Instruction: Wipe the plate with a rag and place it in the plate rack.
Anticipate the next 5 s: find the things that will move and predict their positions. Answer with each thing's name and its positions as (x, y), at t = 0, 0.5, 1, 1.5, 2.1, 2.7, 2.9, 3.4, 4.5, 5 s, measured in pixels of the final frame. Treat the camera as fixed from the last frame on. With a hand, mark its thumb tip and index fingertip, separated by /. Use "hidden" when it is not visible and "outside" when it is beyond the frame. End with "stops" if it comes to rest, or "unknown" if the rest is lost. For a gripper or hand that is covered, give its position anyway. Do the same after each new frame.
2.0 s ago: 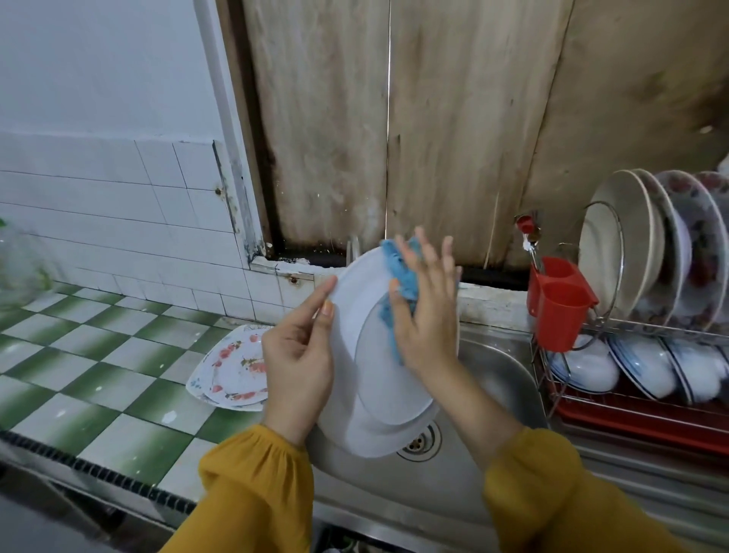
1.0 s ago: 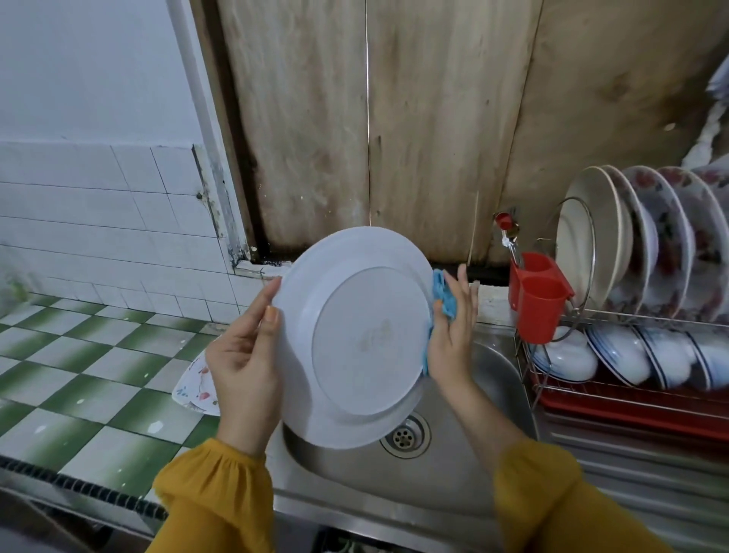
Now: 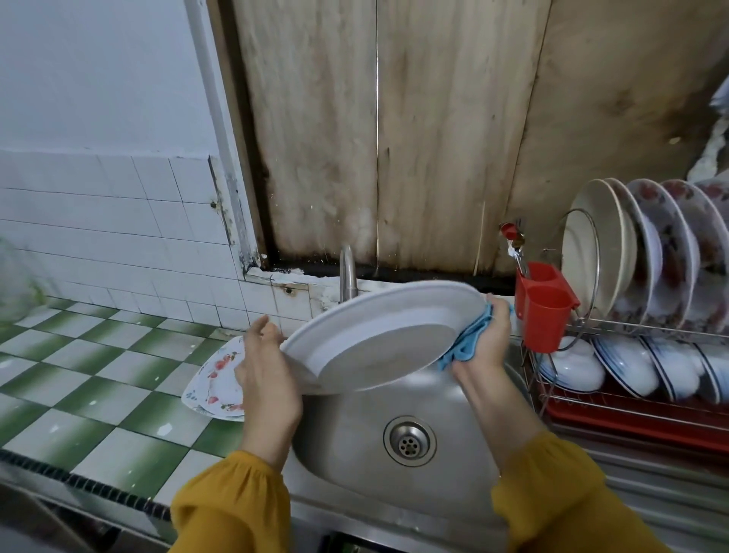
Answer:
blue rag: (467, 339) (445, 346) (371, 374) (366, 364) (394, 297) (356, 336) (357, 390) (355, 380) (394, 317) (363, 327)
round white plate with red roses: (384, 337) (383, 372) (340, 374) (360, 370) (382, 385) (381, 378) (355, 369) (349, 366) (369, 399) (372, 401)
left hand: (272, 323)/(282, 318) (302, 362)/(298, 348) (275, 327)/(276, 308) (305, 321)/(307, 296) (331, 332)/(331, 301) (335, 342)/(336, 309) (296, 339)/(293, 308) (285, 341)/(278, 306) (313, 371)/(312, 334) (323, 366)/(321, 333)
right hand: (481, 292)/(472, 307) (430, 324)/(419, 332) (366, 389)/(357, 346) (359, 374)/(358, 329) (387, 296)/(405, 261) (348, 333)/(364, 284) (352, 397)/(355, 350) (349, 384)/(357, 336) (382, 319)/(418, 278) (352, 327)/(385, 282)

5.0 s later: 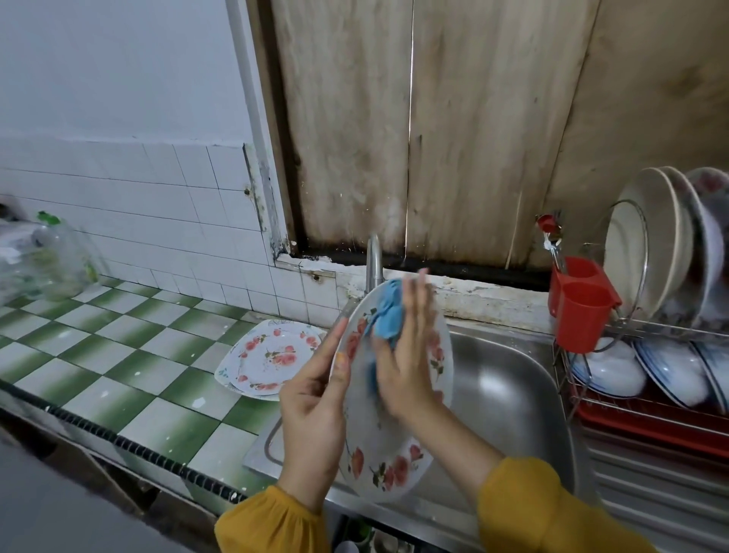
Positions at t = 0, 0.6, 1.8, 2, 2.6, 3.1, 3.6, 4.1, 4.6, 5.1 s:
blue rag: (387, 317) (335, 412) (409, 292) (319, 378) (327, 400) (394, 320) (516, 290) (671, 378) outside outside
round white plate with red roses: (393, 390) (358, 365) (366, 375) (366, 361) (371, 363) (426, 373) (471, 359) (517, 328) (719, 417) outside
left hand: (345, 352)/(345, 320) (299, 342)/(297, 313) (322, 339)/(313, 314) (304, 334)/(307, 306) (304, 334)/(306, 301) (379, 323)/(389, 290) (432, 310)/(443, 276) (438, 273)/(441, 249) (586, 322)/(591, 294) outside
right hand: (376, 316)/(411, 272) (331, 422)/(329, 364) (402, 295)/(434, 255) (313, 389)/(317, 329) (318, 423)/(318, 364) (383, 326)/(414, 273) (513, 286)/(564, 250) (676, 382)/(718, 346) outside outside

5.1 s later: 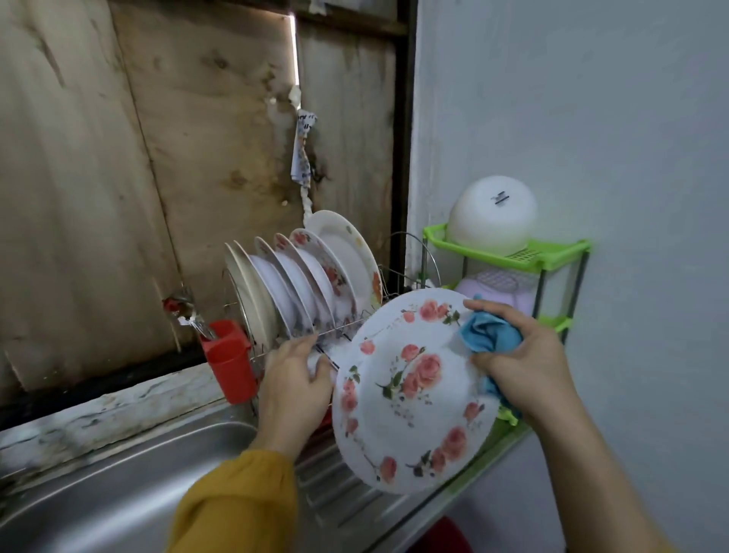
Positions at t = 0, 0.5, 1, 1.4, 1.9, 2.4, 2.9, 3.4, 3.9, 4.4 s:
blue rag: (490, 339) (446, 275) (412, 224) (396, 228) (385, 255) (385, 277) (367, 295) (176, 453) outside outside
round white plate with red roses: (418, 390) (432, 322) (392, 244) (371, 239) (359, 238) (361, 246) (368, 251) (368, 251) hidden hidden
left hand: (324, 352)/(316, 328) (347, 257)/(349, 228) (351, 246)/(351, 218) (352, 253)/(357, 232) (347, 254)/(354, 224) (346, 256)/(333, 218) (314, 304)/(296, 261) (93, 498)/(77, 457) outside outside
right hand: (476, 362)/(460, 308) (443, 307)/(423, 254) (411, 249)/(397, 219) (394, 250)/(382, 224) (384, 276)/(372, 245) (388, 299)/(375, 250) (369, 314)/(361, 264) (166, 480)/(150, 427) outside outside

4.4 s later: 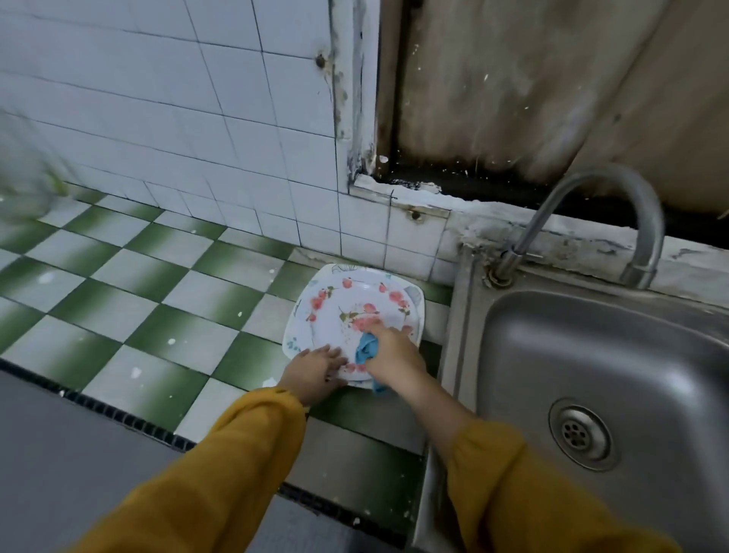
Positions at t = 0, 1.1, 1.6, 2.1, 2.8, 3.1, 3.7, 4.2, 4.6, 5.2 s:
blue rag: (367, 350) (369, 392) (375, 392) (378, 322) (396, 329) (498, 296) (716, 519) outside outside outside
round white plate with red roses: (357, 323) (349, 335) (346, 340) (351, 329) (388, 314) (452, 330) (636, 418) outside outside (704, 384)
left hand: (347, 378)/(346, 354) (323, 384)/(345, 355) (324, 397)/(350, 367) (319, 324)/(339, 298) (357, 284)/(343, 242) (423, 311)/(412, 261) (644, 438)/(626, 386) outside outside (722, 437)/outside
right hand: (367, 359)/(363, 320) (368, 396)/(356, 374) (375, 398)/(356, 364) (381, 343)/(369, 282) (382, 326)/(395, 275) (493, 290)/(500, 238) outside/(654, 460) outside outside outside

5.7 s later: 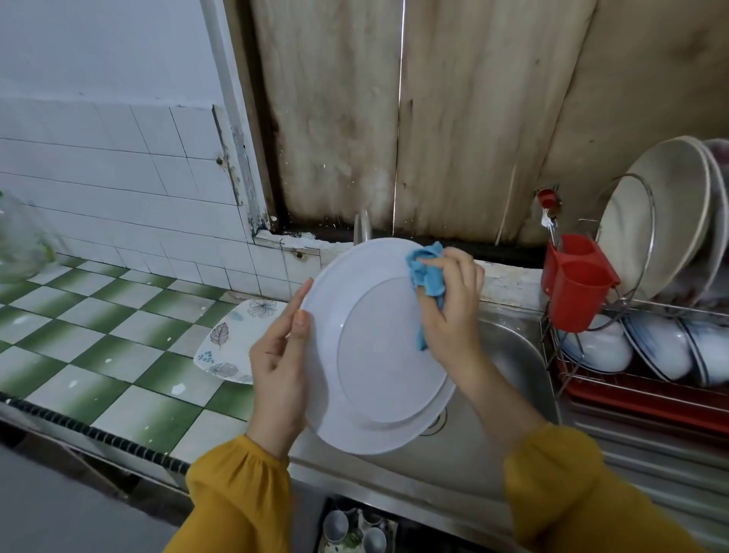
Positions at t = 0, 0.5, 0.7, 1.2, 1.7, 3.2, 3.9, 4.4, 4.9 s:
blue rag: (427, 276) (375, 277) (386, 285) (348, 315) (444, 310) (390, 324) (439, 242) (360, 261) (434, 301)
round white plate with red roses: (378, 345) (385, 335) (383, 340) (377, 324) (344, 291) (389, 299) (389, 322) (378, 318) (343, 300)
left hand: (308, 306)/(310, 284) (321, 301)/(327, 269) (319, 303)/(319, 274) (311, 285)/(315, 260) (244, 267)/(245, 240) (313, 267)/(315, 235) (338, 292)/(337, 257) (310, 286)/(316, 254) (252, 261)/(257, 236)
right hand: (422, 277)/(420, 265) (365, 297)/(366, 258) (374, 298)/(377, 262) (326, 334)/(328, 309) (431, 312)/(436, 307) (375, 337)/(363, 290) (426, 240)/(433, 220) (339, 279)/(356, 216) (420, 299)/(439, 260)

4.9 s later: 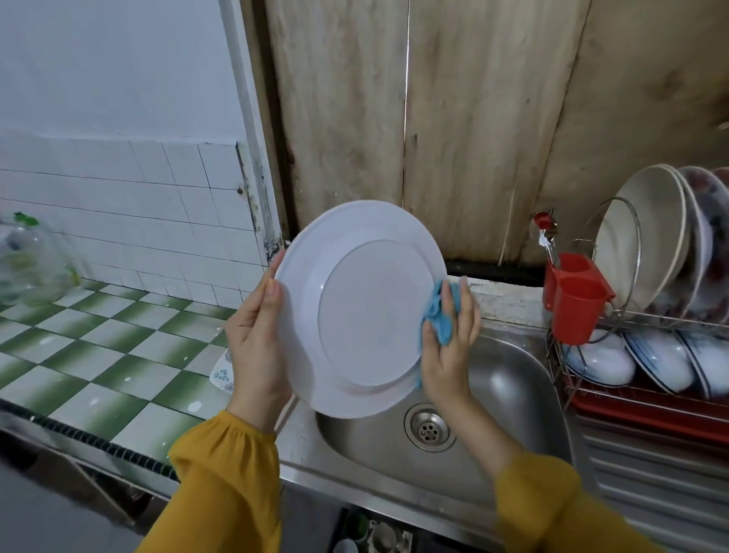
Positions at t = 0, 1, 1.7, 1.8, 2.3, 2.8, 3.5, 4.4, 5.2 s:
blue rag: (441, 314) (477, 323) (439, 373) (397, 367) (359, 328) (335, 353) (352, 300) (375, 327) (345, 310)
round white plate with red roses: (361, 309) (394, 318) (391, 383) (387, 379) (383, 374) (375, 370) (382, 369) (334, 346) (362, 356)
left hand: (282, 275)/(288, 254) (270, 289)/(323, 274) (309, 338)/(318, 321) (307, 334)/(320, 315) (327, 319)/(330, 287) (315, 325)/(320, 297) (327, 320)/(327, 295) (266, 310)/(281, 290) (306, 321)/(308, 300)
right hand: (428, 311)/(444, 276) (499, 280)/(479, 291) (412, 354)/(399, 345) (382, 374)/(367, 347) (343, 338)/(356, 285) (322, 353)/(321, 296) (350, 293)/(373, 254) (369, 332)/(380, 287) (335, 302)/(357, 262)

